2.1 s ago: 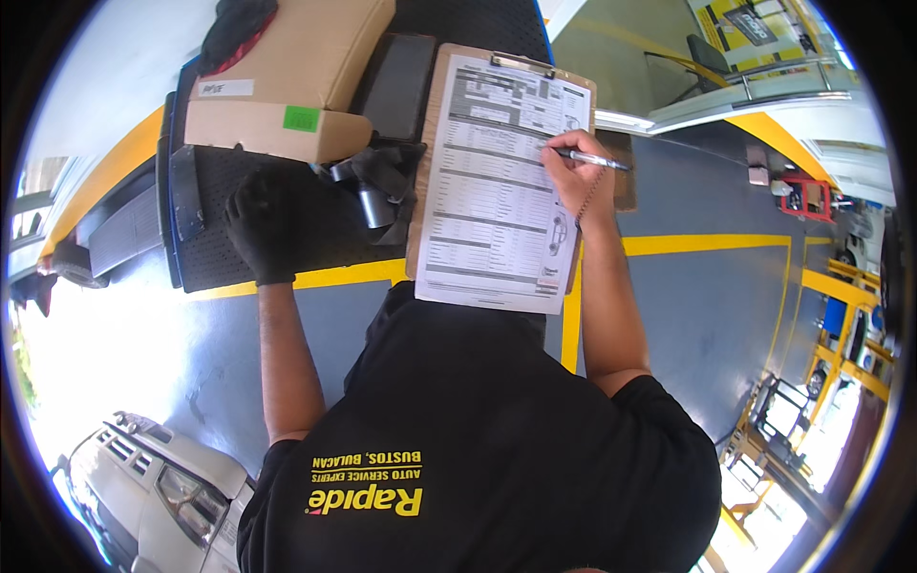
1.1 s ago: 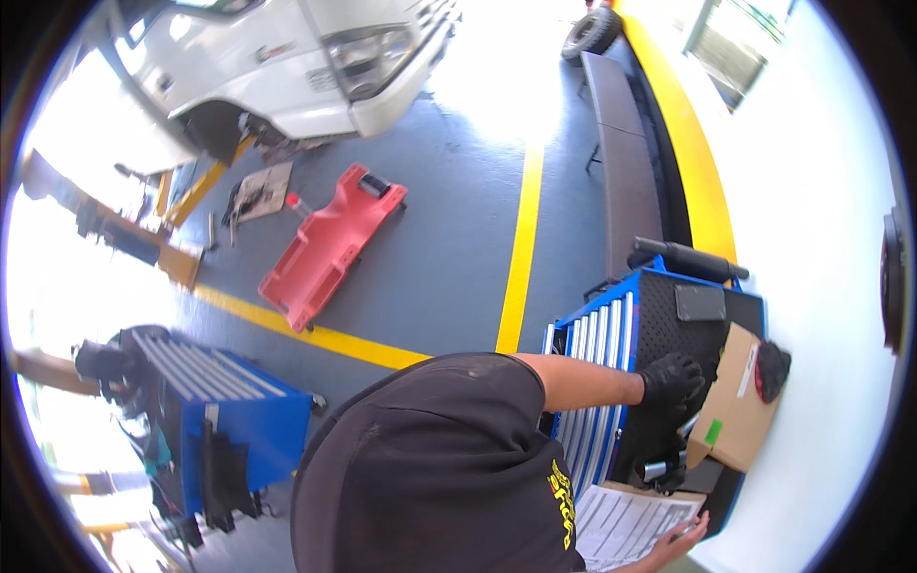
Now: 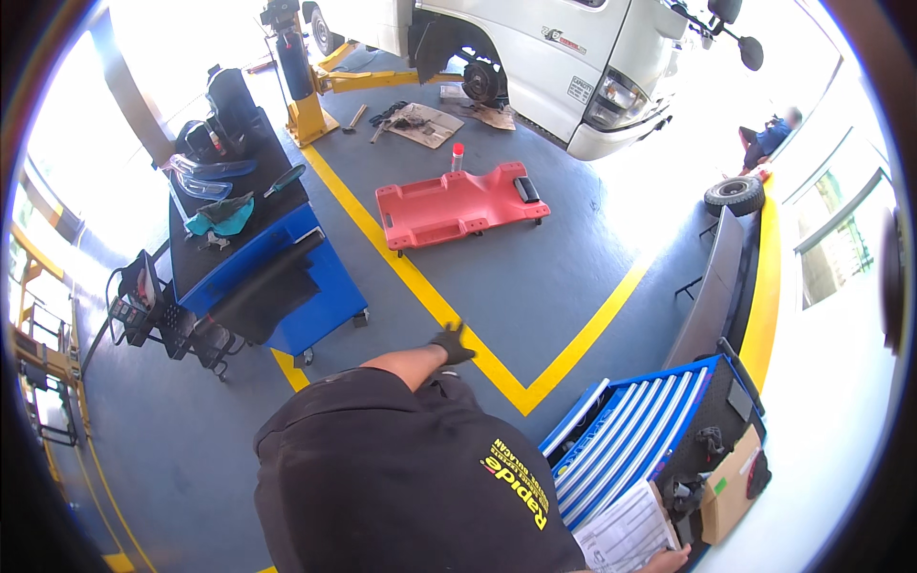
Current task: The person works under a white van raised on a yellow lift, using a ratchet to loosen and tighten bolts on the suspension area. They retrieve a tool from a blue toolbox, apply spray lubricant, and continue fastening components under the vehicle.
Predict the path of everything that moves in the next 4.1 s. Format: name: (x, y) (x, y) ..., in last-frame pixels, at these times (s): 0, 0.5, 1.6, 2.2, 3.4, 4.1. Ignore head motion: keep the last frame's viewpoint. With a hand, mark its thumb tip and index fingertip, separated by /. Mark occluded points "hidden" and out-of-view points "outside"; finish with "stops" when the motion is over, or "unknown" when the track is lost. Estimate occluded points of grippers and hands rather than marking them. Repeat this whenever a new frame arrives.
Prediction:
left hand: (474, 356)/(461, 319) (419, 350)/(395, 328) (415, 341)/(404, 325) (420, 346)/(424, 335) (399, 319)/(400, 317) (383, 187)/(376, 192)
right hand: (682, 546)/(684, 545) (692, 518)/(696, 520) (674, 538)/(682, 542) outside (508, 428)/(509, 435) (495, 211)/(488, 222)

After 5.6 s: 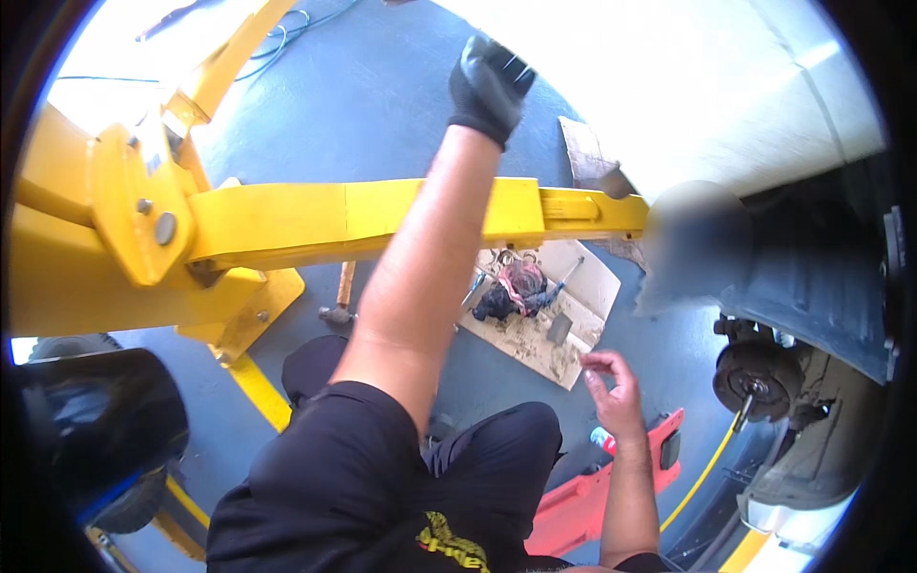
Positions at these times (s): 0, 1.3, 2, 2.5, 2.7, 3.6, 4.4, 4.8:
left hand: (477, 46)/(511, 46) (472, 28)/(517, 24) (470, 27)/(491, 28) (475, 19)/(491, 23) (476, 11)/(494, 16) (467, 7)/(480, 13) (627, 139)/(613, 111) (608, 131)/(615, 109)
right hand: (586, 383)/(589, 372) (508, 338)/(510, 320) (494, 373)/(499, 356) (510, 390)/(517, 376) (509, 397)/(521, 381) (509, 378)/(495, 379) (485, 419)/(511, 409) (486, 424)/(511, 410)

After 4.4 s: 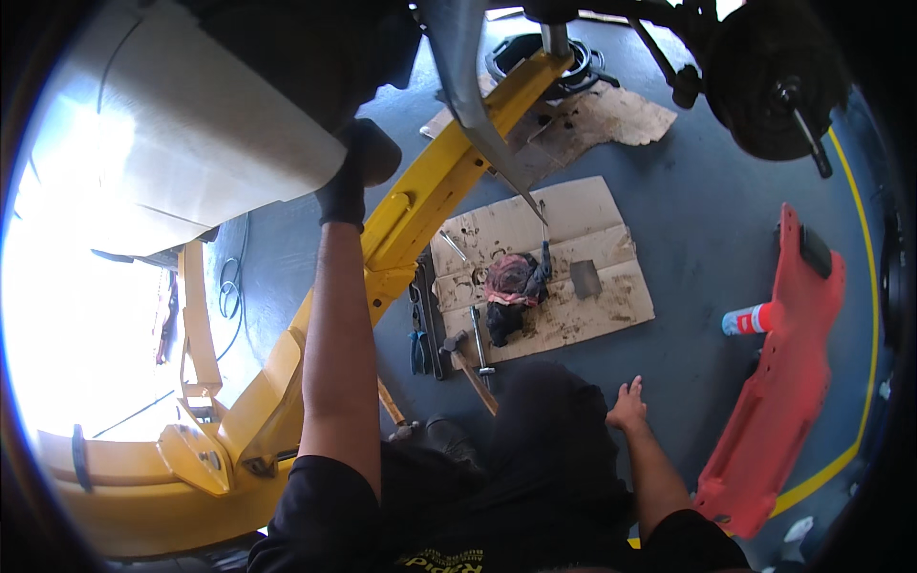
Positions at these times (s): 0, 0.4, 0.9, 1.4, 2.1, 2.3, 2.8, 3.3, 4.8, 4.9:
left hand: (353, 131)/(337, 126) (349, 142)/(336, 124) (342, 149)/(334, 126) (349, 143)/(332, 130) (499, 378)/(437, 327) (532, 521)/(501, 475) (440, 556)/(459, 513) unknown
right hand: (606, 416)/(628, 384) (608, 421)/(626, 386) (604, 422)/(634, 381) (588, 419)/(638, 379) (527, 509)/(552, 470) outside outside unknown

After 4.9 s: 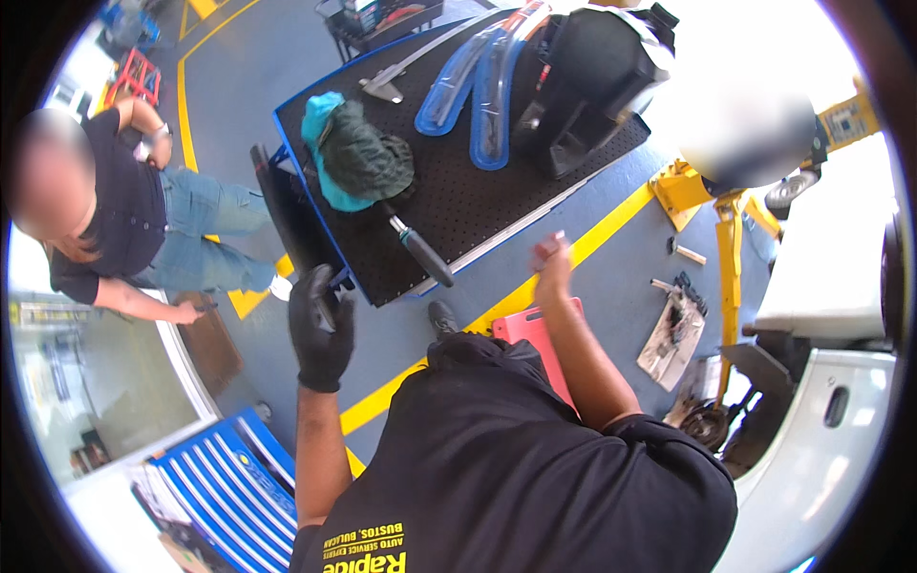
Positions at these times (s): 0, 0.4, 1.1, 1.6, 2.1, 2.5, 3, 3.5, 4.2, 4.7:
toolbox drawer with socket set: (513, 233) (518, 237) (537, 277) stops
ratchet wrench with blue-black handle: hidden hidden (600, 256) (586, 245) (627, 361) (605, 395) (579, 379) (563, 377) stops
small chrome socket: hidden hidden hidden hidden hidden hidden (644, 211) (679, 292) (651, 241) (606, 211)
left hand: (345, 302)/(323, 277) (414, 256)/(380, 213) (502, 347)/(500, 315) (493, 346)/(494, 313) (584, 269)/(588, 226) (604, 234)/(601, 217) (641, 208)/(639, 208) (683, 280)/(670, 282) (654, 246)/(636, 249) (608, 213)/(601, 205)
right hand: (572, 235)/(555, 236) (520, 257)/(509, 260) (609, 295)/(612, 288) (583, 268)/(585, 253) (620, 358)/(619, 357) (598, 394)/(597, 392) (572, 381)/(571, 377) (557, 379)/(556, 375) (554, 385)/(560, 378) (552, 387)/(559, 380)

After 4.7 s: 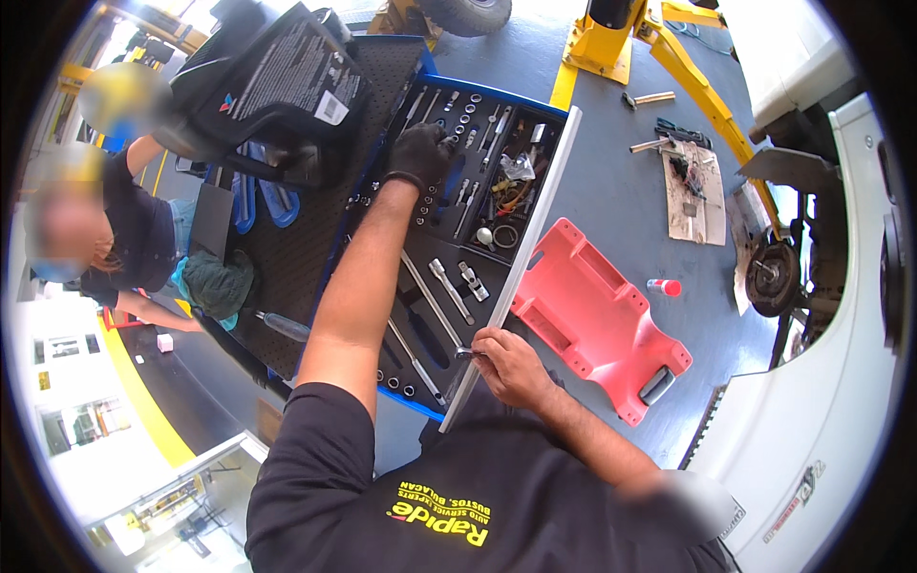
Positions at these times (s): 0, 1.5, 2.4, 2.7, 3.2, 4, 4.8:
ratchet wrench with blue-black handle: (474, 354) (611, 289) (699, 47) (733, 48) (762, 68) (791, 122) (788, 121)
small chrome socket: (449, 140) (610, 213) (694, 37) (730, 38) (759, 64) hidden hidden
left hand: (451, 141)/(442, 138) (607, 208)/(616, 207) (690, 30)/(694, 38) (728, 32)/(732, 40) (758, 58)/(758, 62) (720, 69)/(717, 73) (716, 68)/(713, 72)
right hand: (477, 361)/(479, 351) (611, 297)/(592, 292) (702, 49)/(690, 50) (737, 56)/(725, 50) (763, 68)/(755, 69) (788, 120)/(785, 124) (791, 120)/(787, 129)

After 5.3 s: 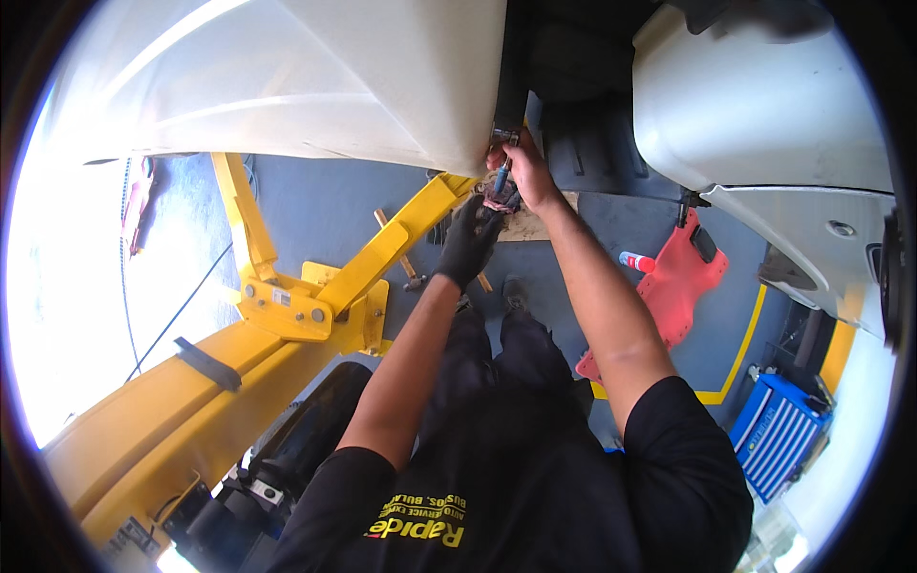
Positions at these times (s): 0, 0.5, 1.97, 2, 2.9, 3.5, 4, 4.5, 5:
ratchet wrench with blue-black handle: (503, 169) (503, 163) (497, 153) (494, 152) (502, 148) (507, 144) (515, 139) stops
left hand: (498, 221)/(488, 208) (501, 192)/(499, 179) (431, 285)/(433, 275) (431, 294)/(435, 282) (442, 307)/(437, 304) (441, 320)/(436, 321) (440, 319)/(436, 319) (443, 312)/(439, 314) (445, 298)/(441, 298)

